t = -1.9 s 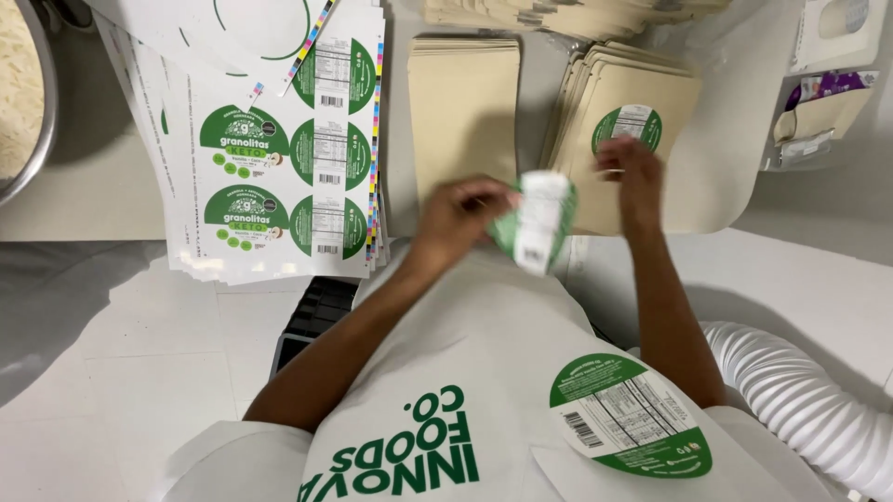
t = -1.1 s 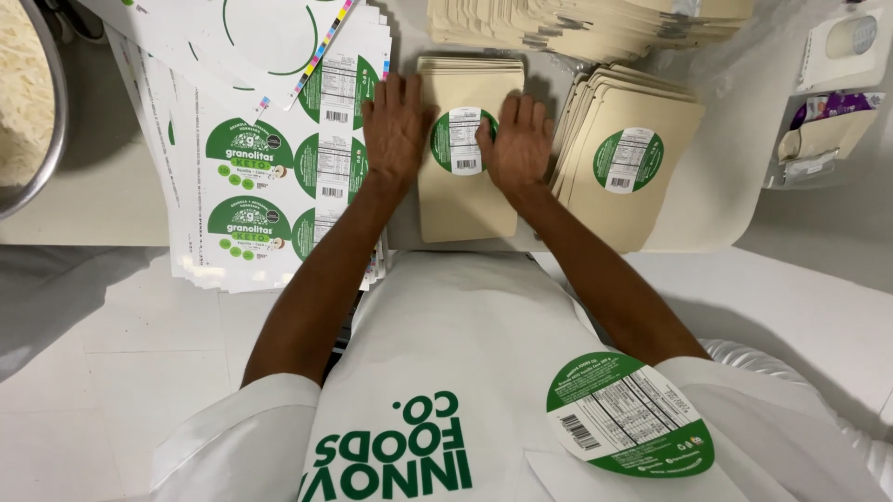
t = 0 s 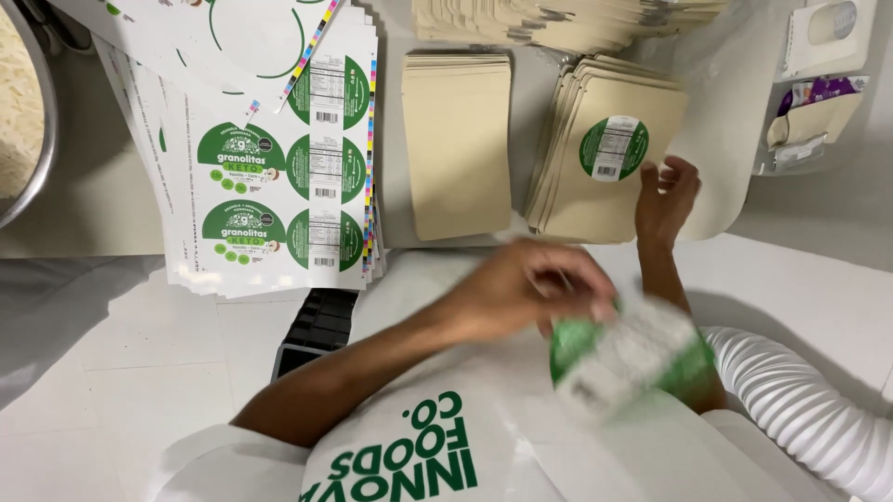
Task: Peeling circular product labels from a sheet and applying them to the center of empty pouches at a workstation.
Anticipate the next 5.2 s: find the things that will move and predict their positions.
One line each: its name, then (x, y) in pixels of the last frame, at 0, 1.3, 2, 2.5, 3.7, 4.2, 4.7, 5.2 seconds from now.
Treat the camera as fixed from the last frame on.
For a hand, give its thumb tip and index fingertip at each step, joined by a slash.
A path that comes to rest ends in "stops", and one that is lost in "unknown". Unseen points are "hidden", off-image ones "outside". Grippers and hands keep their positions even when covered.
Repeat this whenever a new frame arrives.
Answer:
round green nutrition label: (628, 356) (456, 142) (594, 139) (600, 169) stops
round green nutrition label: (325, 240) (325, 240) (325, 240) (324, 252) (405, 193) (384, 179) (571, 332) (571, 332)
round green nutrition label: (326, 167) (326, 167) (326, 167) (332, 162) (383, 132) (414, 107) (418, 124) (454, 130)
round green nutrition label: (329, 92) (329, 92) (329, 92) (323, 86) (342, 73) (364, 56) (371, 67) (420, 67)
white sheet of green labels: (283, 159) (283, 159) (283, 159) (292, 163) (337, 160) (366, 147) (372, 160) (400, 163)
kraft paper pouch: (458, 151) (458, 151) (587, 159) (531, 247) stops
left hand: (597, 309)/(606, 286) (401, 98)/(410, 81) (377, 228)/(354, 174) (370, 277)/(372, 271) (419, 234)/(412, 220) (334, 212)/(348, 210) (450, 219)/(435, 186) (446, 195)/(441, 176)
right hand: (644, 162)/(659, 162) (458, 211)/(451, 170) (629, 171)/(635, 162) (461, 205)/(453, 216) (426, 233)/(419, 226) (476, 224)/(468, 217) (434, 184)/(426, 170) (441, 203)/(435, 183)

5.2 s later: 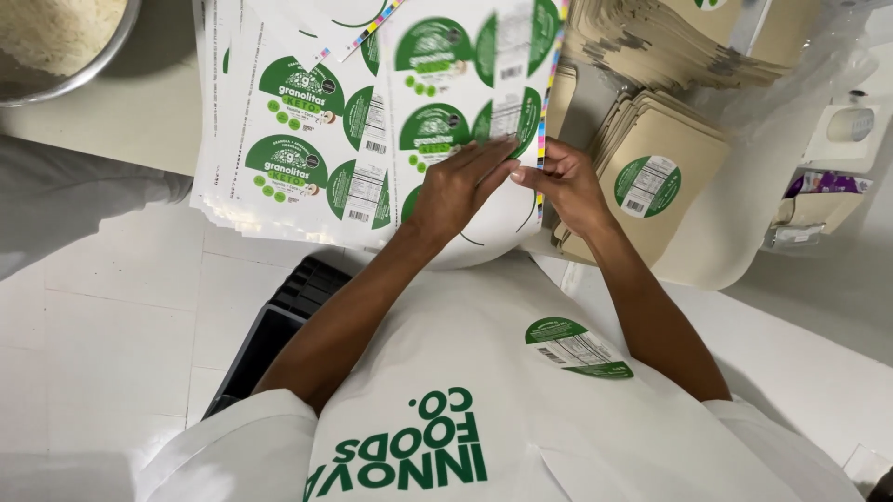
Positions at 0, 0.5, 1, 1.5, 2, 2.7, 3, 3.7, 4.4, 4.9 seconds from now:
round green nutrition label: (508, 123) (421, 93) (434, 297) (434, 297) (434, 297) (434, 297) (434, 297) (434, 297) (445, 293) (451, 195)
round green nutrition label: (516, 40) (539, 15) (503, 29) (536, 27) (522, 92) (506, 160) (522, 144) (522, 120) (670, 159) (675, 153)
white sheet of green labels: (469, 130) (490, 116) (487, 126) (509, 130) (497, 69) outside stops
kraft paper pouch: (562, 105) (562, 105) (562, 105) (562, 105) (562, 105) (562, 105) (562, 105) (562, 105) (678, 168) (671, 171)
left hand: (517, 164)/(517, 145) (382, 135)/(387, 135) (496, 145)/(492, 59) (523, 91)/(532, 70) outside (508, 188)/(492, 127) (501, 118)/(487, 130) (483, 87)/(492, 65) (471, 251)/(461, 245) (463, 154)/(461, 150)
right hand: (507, 173)/(506, 153) (561, 153)/(557, 134) (532, 124)/(523, 93) (537, 97)/(531, 79) (565, 15)/(579, 21) (537, 133)/(528, 159) (544, 126)/(543, 145) (490, 180)/(488, 143) (662, 185)/(688, 171) (564, 156)/(530, 176)

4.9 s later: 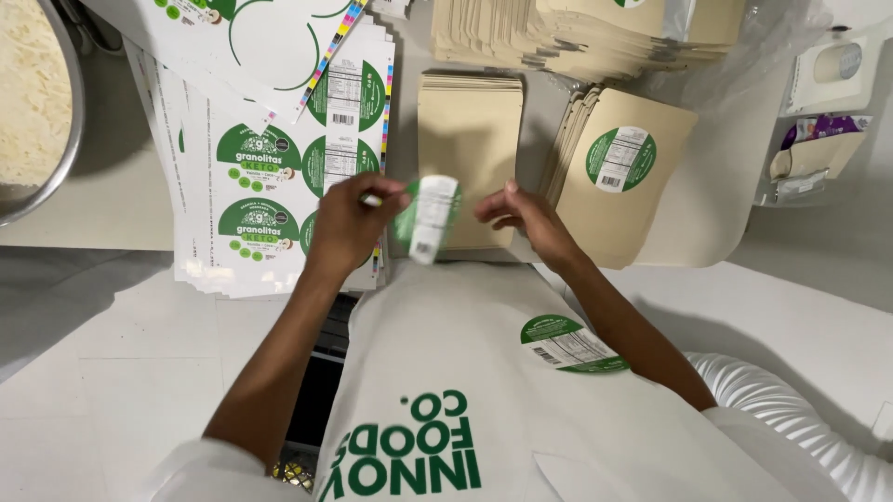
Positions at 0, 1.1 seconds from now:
round green nutrition label: (428, 219) (471, 162)
left hand: (409, 201)/(407, 196) (440, 117)/(433, 110)
right hand: (509, 184)/(483, 204) (497, 191)/(523, 169)

